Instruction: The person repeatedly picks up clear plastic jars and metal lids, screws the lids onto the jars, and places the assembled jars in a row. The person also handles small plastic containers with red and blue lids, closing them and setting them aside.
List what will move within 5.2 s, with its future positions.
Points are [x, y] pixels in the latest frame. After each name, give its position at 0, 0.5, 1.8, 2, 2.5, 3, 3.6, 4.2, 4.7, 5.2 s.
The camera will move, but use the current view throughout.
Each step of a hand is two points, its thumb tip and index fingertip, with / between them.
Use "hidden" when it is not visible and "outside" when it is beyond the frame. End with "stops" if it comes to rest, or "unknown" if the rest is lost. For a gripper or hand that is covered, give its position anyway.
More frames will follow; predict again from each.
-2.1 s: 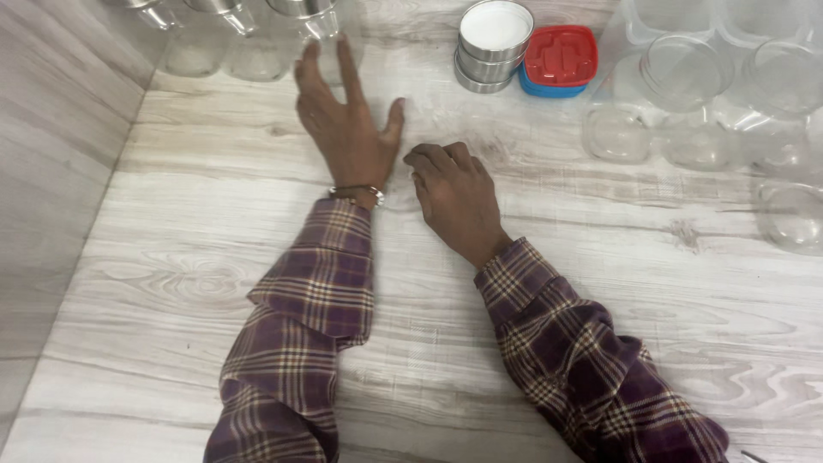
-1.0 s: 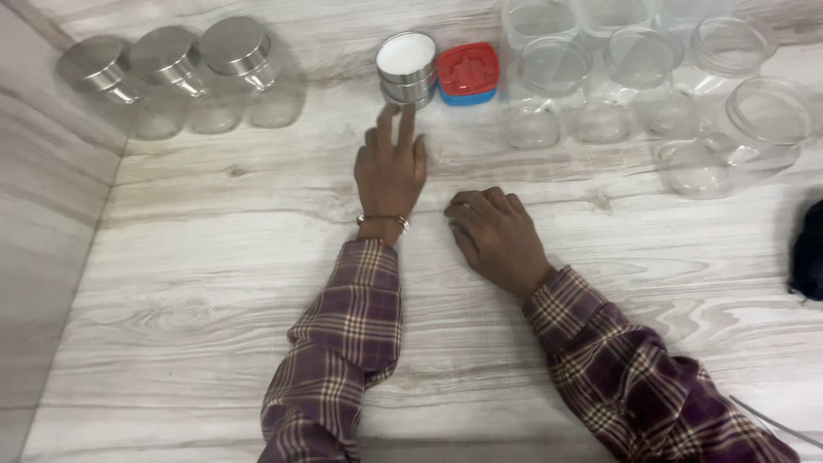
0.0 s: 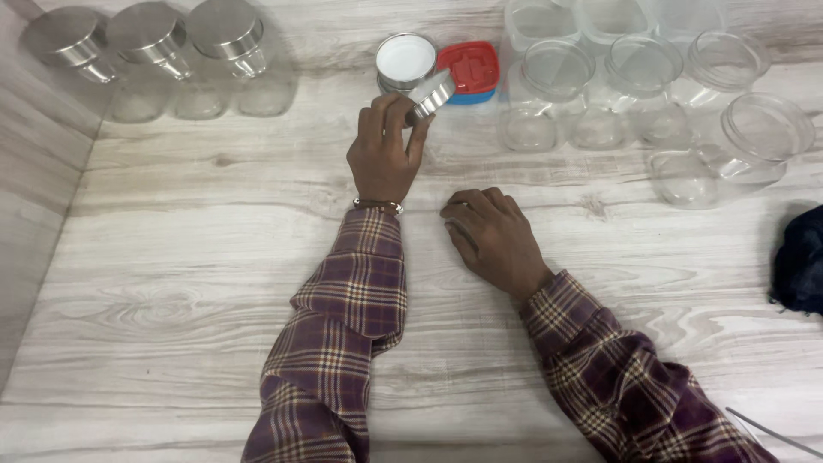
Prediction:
steel lid with white lining: [432, 94] [401, 165] [398, 153] [398, 156] [402, 164] [403, 170] [372, 146] [398, 163] [401, 163] [405, 163]
clear plastic jar: [729, 153] [729, 153] [708, 151] [657, 173] [528, 173] [512, 179] [456, 166] [449, 178] stops
left hand: [428, 117]/[411, 107] [414, 195]/[397, 174] [430, 197]/[420, 173] [427, 198]/[416, 166] [421, 193]/[398, 188] [425, 196]/[395, 188] [376, 160]/[333, 115] [387, 164]/[384, 124] [402, 173]/[392, 128] [403, 176]/[398, 129]
right hand: [450, 231]/[447, 216] [459, 222]/[456, 207] [801, 196]/[767, 174] [782, 206]/[739, 185] [602, 186]/[604, 171] [488, 223]/[563, 154] [441, 218]/[501, 137] [445, 225]/[458, 161] [446, 223]/[457, 160] [445, 221]/[479, 150]

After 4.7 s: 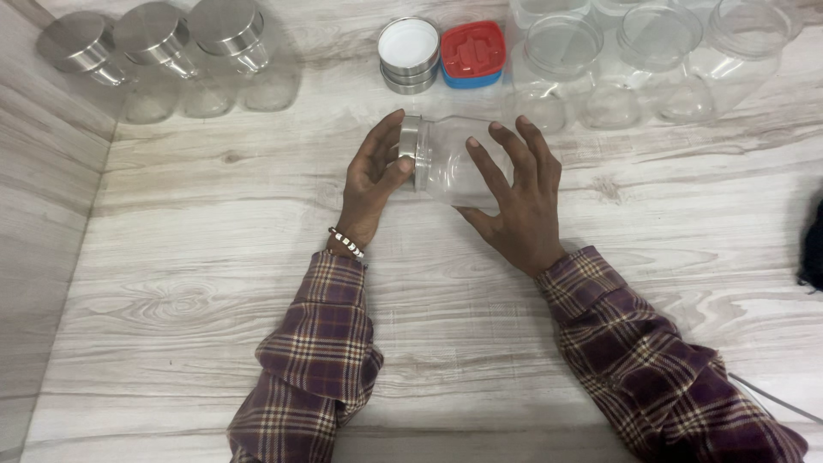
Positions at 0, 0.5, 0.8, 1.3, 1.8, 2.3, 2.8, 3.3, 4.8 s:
steel lid with white lining: [410, 150] [415, 151] [395, 144] [391, 148] [389, 146] [399, 126] [410, 120] [400, 116] [365, 88]
clear plastic jar: [463, 161] [465, 164] [442, 161] [428, 186] [427, 189] [430, 170] [440, 163] [429, 160] [374, 133]
left hand: [412, 161]/[400, 115] [413, 164]/[407, 116] [379, 138]/[393, 113] [373, 134]/[396, 112] [380, 139]/[379, 107] [386, 147]/[375, 106] [376, 143]/[366, 115] [363, 138]/[338, 106] [409, 147]/[308, 114]
right hand: [460, 211]/[469, 145] [458, 210]/[492, 134] [458, 219]/[488, 130] [479, 184]/[474, 189] [456, 229]/[464, 152] [465, 206]/[460, 158] [469, 201]/[472, 144] [465, 200]/[463, 147] [428, 192]/[419, 145]

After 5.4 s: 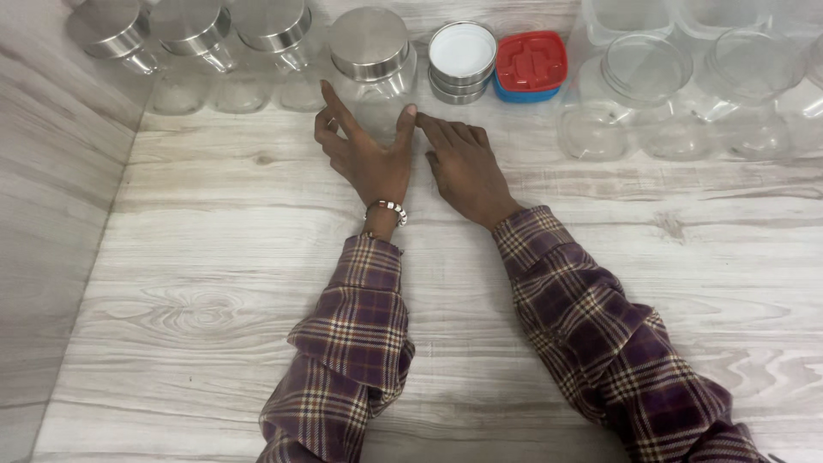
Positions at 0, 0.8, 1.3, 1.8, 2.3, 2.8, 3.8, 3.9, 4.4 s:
steel lid with white lining: [369, 41] [360, 24] stops
clear plastic jar: [377, 87] [369, 71] stops
red square plastic lid: [531, 60] [531, 60] [531, 60] [531, 60] [531, 60] [531, 60] [560, 55] [559, 71] [558, 61]
left hand: [415, 109]/[320, 82] [412, 89]/[307, 70] [412, 88]/[318, 62] [399, 110]/[308, 76] [523, 154]/[521, 89] [627, 145]/[632, 69] [557, 96]/[558, 85] [560, 103]/[557, 93] [557, 81]/[549, 44]
right hand: [430, 160]/[420, 115] [424, 147]/[412, 132] [422, 152]/[410, 137] [433, 178]/[424, 161] [550, 245]/[541, 219] [569, 243]/[568, 215] [591, 221]/[592, 197] stops

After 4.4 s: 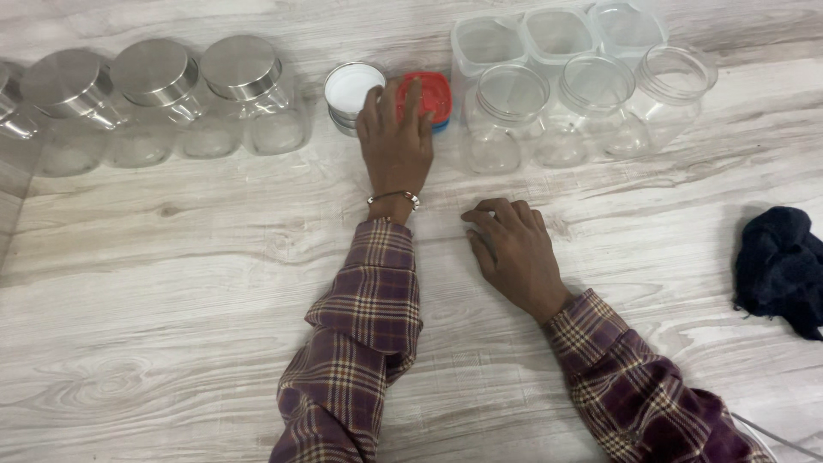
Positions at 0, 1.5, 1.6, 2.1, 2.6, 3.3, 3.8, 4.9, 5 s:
steel lid with white lining: [354, 90] [523, 195] [523, 194] [523, 188] [524, 189] [529, 200] [488, 245] stops
clear plastic jar: [504, 118] [504, 118] [504, 118] [497, 119] [488, 130] [448, 214] [426, 252] stops
left hand: [430, 113]/[415, 81] [493, 196]/[473, 156] [484, 162]/[451, 121] [506, 161]/[462, 101] [513, 172]/[438, 86] [457, 266]/[441, 210] [448, 316]/[446, 266] [429, 304]/[393, 197] [430, 307]/[396, 200]
right hand: [472, 238]/[468, 216] [475, 222]/[563, 156] [478, 219]/[562, 152] [481, 213]/[555, 150] [487, 212]/[559, 151] [507, 238]/[546, 167] [469, 295]/[492, 199] [465, 294]/[484, 207] [467, 292]/[486, 208]

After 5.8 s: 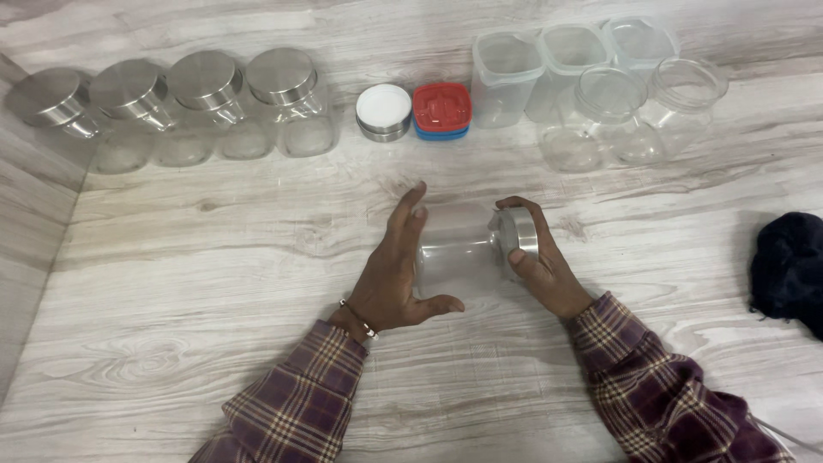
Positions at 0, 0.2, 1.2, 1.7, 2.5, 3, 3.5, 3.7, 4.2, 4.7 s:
steel lid with white lining: [519, 238] [520, 234] [525, 229] [523, 232] [519, 230] [515, 230] [512, 226] [512, 232] [507, 228] [461, 196]
clear plastic jar: [462, 248] [460, 241] [470, 240] [465, 239] [462, 230] [459, 232] [455, 227] [454, 239] [452, 228] [429, 222]
left hand: [464, 312]/[424, 204] [459, 294]/[414, 181] [468, 307]/[444, 203] [464, 295]/[424, 187] [459, 287]/[417, 184] [460, 282]/[432, 200] [460, 273]/[446, 213] [467, 296]/[446, 224] [463, 283]/[447, 226] [453, 262]/[394, 191]
right hand: [513, 250]/[507, 200] [512, 247]/[508, 198] [523, 227]/[513, 188] [519, 227]/[512, 188] [512, 229]/[510, 190] [504, 235]/[511, 186] [501, 238]/[507, 186] [504, 239]/[507, 187] [496, 243]/[504, 189] [471, 263]/[505, 185]

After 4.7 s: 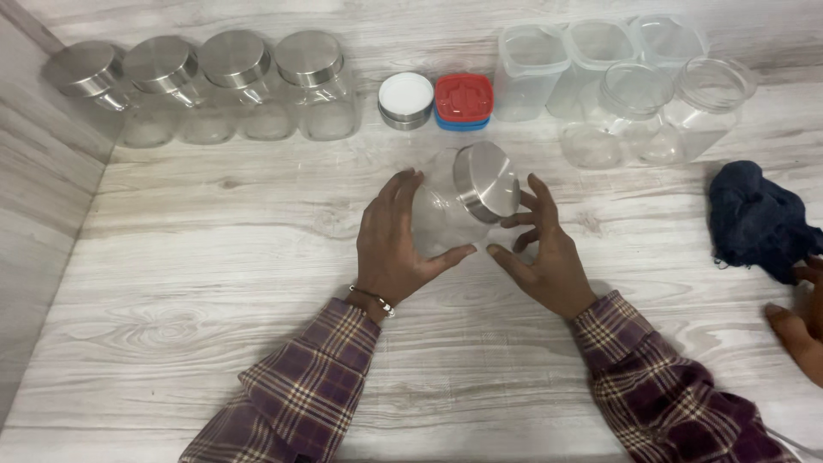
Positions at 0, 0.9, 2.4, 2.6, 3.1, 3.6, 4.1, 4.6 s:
steel lid with white lining: [487, 181] [231, 162] [58, 126] [71, 125] stops
clear plastic jar: [450, 208] [255, 203] [103, 172] [116, 163] stops
steel lid with white lining: [405, 95] [405, 95] [405, 95] [405, 95] [405, 95] [419, 95] [425, 117] [425, 125]
clear plastic jar: [615, 116] [615, 116] [615, 116] [615, 116] [615, 116] [615, 116] [625, 112] [557, 128]
left hand: [472, 249]/[418, 175] [290, 219]/[196, 178] [151, 192]/[23, 185] [181, 194]/[103, 162] [412, 137]/[406, 107] [418, 122]/[412, 108] [429, 128]/[406, 118] [424, 121]/[403, 103]
right hand: [489, 251]/[529, 175] [466, 260]/[461, 232] [437, 246]/[432, 224] [438, 241]/[435, 221] [445, 223]/[443, 213] [455, 208]/[455, 195] [617, 150]/[679, 135] [581, 158]/[648, 116]

